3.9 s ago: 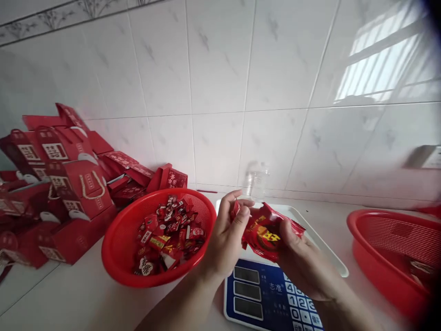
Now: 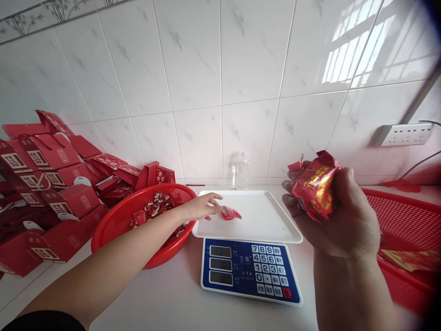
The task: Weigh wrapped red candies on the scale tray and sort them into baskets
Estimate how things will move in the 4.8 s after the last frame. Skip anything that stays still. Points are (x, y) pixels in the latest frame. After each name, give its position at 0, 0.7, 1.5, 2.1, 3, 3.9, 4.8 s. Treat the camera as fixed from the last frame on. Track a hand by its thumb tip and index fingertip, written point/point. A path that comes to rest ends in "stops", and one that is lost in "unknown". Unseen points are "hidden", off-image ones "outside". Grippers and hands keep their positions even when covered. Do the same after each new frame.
large red and gold snack packet: (316, 186) (310, 188) (316, 187) (302, 188) (299, 188) (313, 187) (311, 187)
red candy with black and white lettering: (296, 167) (290, 170) (295, 167) (284, 169) (282, 169) (297, 165) (296, 166)
dark red candy with white pattern: (231, 213) (243, 221) stops
small orange-red candy: hidden (232, 212) (223, 216) stops
white snack packet with red hearts: hidden hidden hidden hidden (169, 217) (218, 209) (229, 209)
small red and yellow candy: hidden hidden hidden hidden (164, 205) (210, 198) (233, 195)
left hand: (224, 206)/(223, 202) (228, 218)/(234, 214) (188, 212)/(187, 208) (176, 237)/(177, 234) (171, 208)/(173, 205) (218, 201)/(218, 198) (226, 204)/(239, 172)
right hand: (340, 161)/(312, 162) (337, 163)/(313, 160) (343, 164)/(316, 163) (315, 166)/(302, 167) (316, 167)/(298, 167) (339, 165)/(316, 165) (335, 163)/(311, 166)

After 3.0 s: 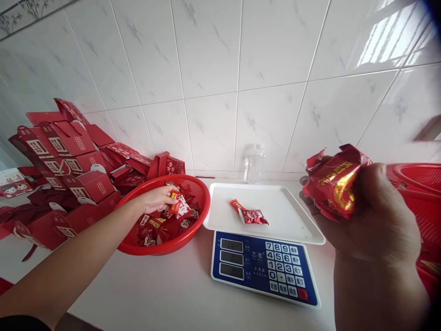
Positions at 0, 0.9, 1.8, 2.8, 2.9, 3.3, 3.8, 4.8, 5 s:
large red and gold snack packet: (337, 184) (359, 183) (357, 183) (315, 209) (302, 212) (290, 218) (263, 254) (266, 262) (263, 261)
red candy with black and white lettering: (316, 161) (342, 156) (342, 157) (288, 177) (279, 183) (271, 192) hidden hidden hidden
white snack packet with red hearts: (180, 207) (229, 202) (241, 203) (252, 179) (248, 184) (221, 186) (236, 205) (249, 208) (249, 209)
small red and yellow candy: (175, 195) (223, 190) (250, 188) (243, 194) stops
left hand: (182, 198)/(183, 195) (230, 193)/(230, 190) (239, 197)/(255, 164) (247, 183)/(234, 159) (244, 188)/(231, 164) (217, 186)/(206, 171) (231, 200)/(223, 183) (239, 201)/(237, 198) (243, 205)/(240, 206)
right hand: (367, 159)/(338, 159) (403, 156)/(367, 157) (397, 154)/(361, 156) (331, 184)/(298, 179) (321, 191)/(290, 186) (304, 206)/(285, 195) (257, 244)/(242, 220) (255, 215)/(251, 237) (250, 218)/(248, 235)

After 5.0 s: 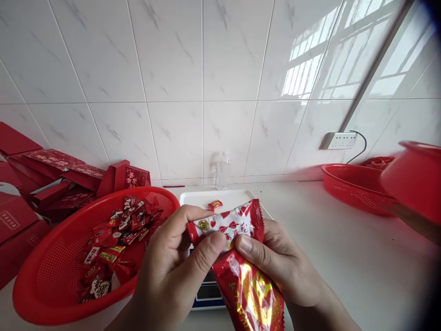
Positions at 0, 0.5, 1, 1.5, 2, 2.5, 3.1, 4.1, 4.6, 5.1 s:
large red and gold snack packet: (252, 294) (240, 300) (250, 286) (267, 242) (267, 211) (233, 209) (189, 183) (176, 184) (183, 189) (186, 190)
dark red candy with white pattern: (234, 225) (234, 225) (234, 225) (234, 225) (234, 225) (234, 225) (234, 225) (233, 224) (232, 223) (245, 196)
white snack packet with red hearts: (227, 227) (205, 219) (207, 223) (233, 209) stops
left hand: (223, 225)/(219, 226) (196, 208)/(192, 205) (204, 213)/(193, 203) (212, 206)/(210, 201) (220, 228)/(226, 220) (236, 212)/(234, 198) (195, 187)/(190, 182) (176, 178)/(176, 181) (181, 181)/(182, 181) (184, 182)/(185, 181)
right hand: (232, 240)/(230, 260) (225, 256)/(203, 260) (234, 233)/(247, 266) (242, 214)/(246, 231) (260, 186)/(254, 192) (246, 184)/(231, 189) (228, 200)/(224, 184) (215, 226)/(204, 228) (236, 232)/(226, 222) (243, 182)/(236, 190)

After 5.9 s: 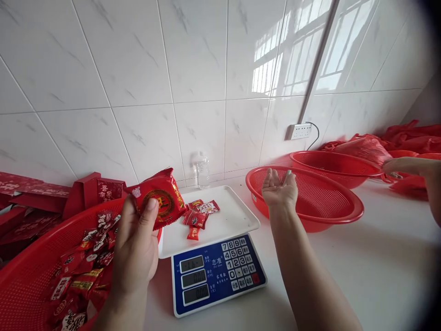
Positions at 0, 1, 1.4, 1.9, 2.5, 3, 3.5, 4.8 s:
large red and gold snack packet: (158, 200) (162, 202) (160, 203) (161, 205) (165, 205) stops
red candy with black and white lettering: (196, 219) (198, 228) (199, 202) (216, 187) (221, 188) (226, 189) hidden (262, 191)
white snack packet with red hearts: (208, 208) (208, 208) (208, 208) (208, 208) (208, 208) (208, 208) (208, 208) (220, 189)
left hand: (155, 194)/(158, 193) (158, 195)/(161, 195) (155, 195)/(158, 192) (157, 197)/(161, 194) (163, 197)/(164, 193) (165, 200)/(168, 194) stops
right hand: (292, 172)/(283, 171) (198, 236)/(191, 221) (198, 205)/(189, 200) (219, 192)/(207, 187) (222, 194)/(209, 183) (234, 180)/(219, 187) (252, 161)/(246, 174) (234, 172)/(226, 185)

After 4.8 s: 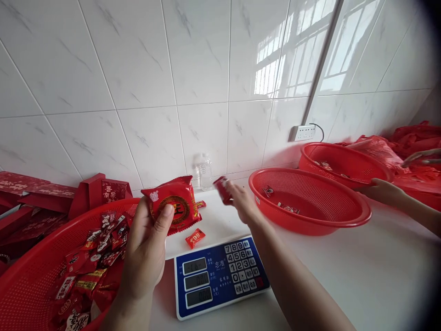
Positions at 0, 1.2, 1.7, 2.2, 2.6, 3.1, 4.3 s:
large red and gold snack packet: (173, 206) (111, 219) (103, 231) (137, 227) (182, 217) (242, 181) (262, 180)
white snack packet with red hearts: (223, 190) (298, 212) stops
left hand: (171, 202)/(173, 197) (97, 213)/(117, 206) (92, 224)/(109, 207) (128, 222)/(140, 214) (175, 210)/(182, 198) (171, 199)/(173, 190) (144, 230)/(143, 226)

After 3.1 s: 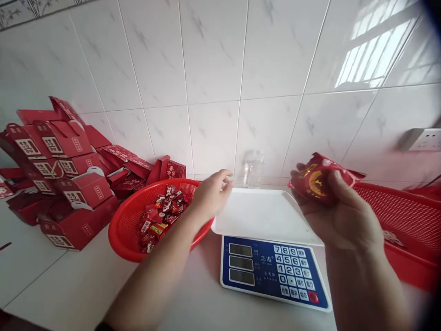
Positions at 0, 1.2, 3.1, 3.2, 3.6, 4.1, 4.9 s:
large red and gold snack packet: (321, 181) (358, 182) (346, 189) (346, 189) (339, 189) (336, 188) (273, 215)
red candy with white label: hidden (206, 200) (267, 226) (267, 226) (267, 226) (267, 226) hidden
red packet with bride and groom picture: hidden hidden hidden hidden (172, 221) (176, 219) (244, 195)
left hand: (231, 184)/(232, 177) (205, 203)/(201, 201) (187, 215)/(186, 211) (184, 211)/(184, 208) (187, 204)/(185, 210) (189, 213)/(190, 203) (252, 186)/(253, 203)
right hand: (326, 166)/(313, 162) (363, 167)/(347, 165) (344, 175)/(333, 172) (344, 175)/(335, 172) (335, 175)/(327, 172) (332, 175)/(324, 172) (277, 201)/(260, 205)

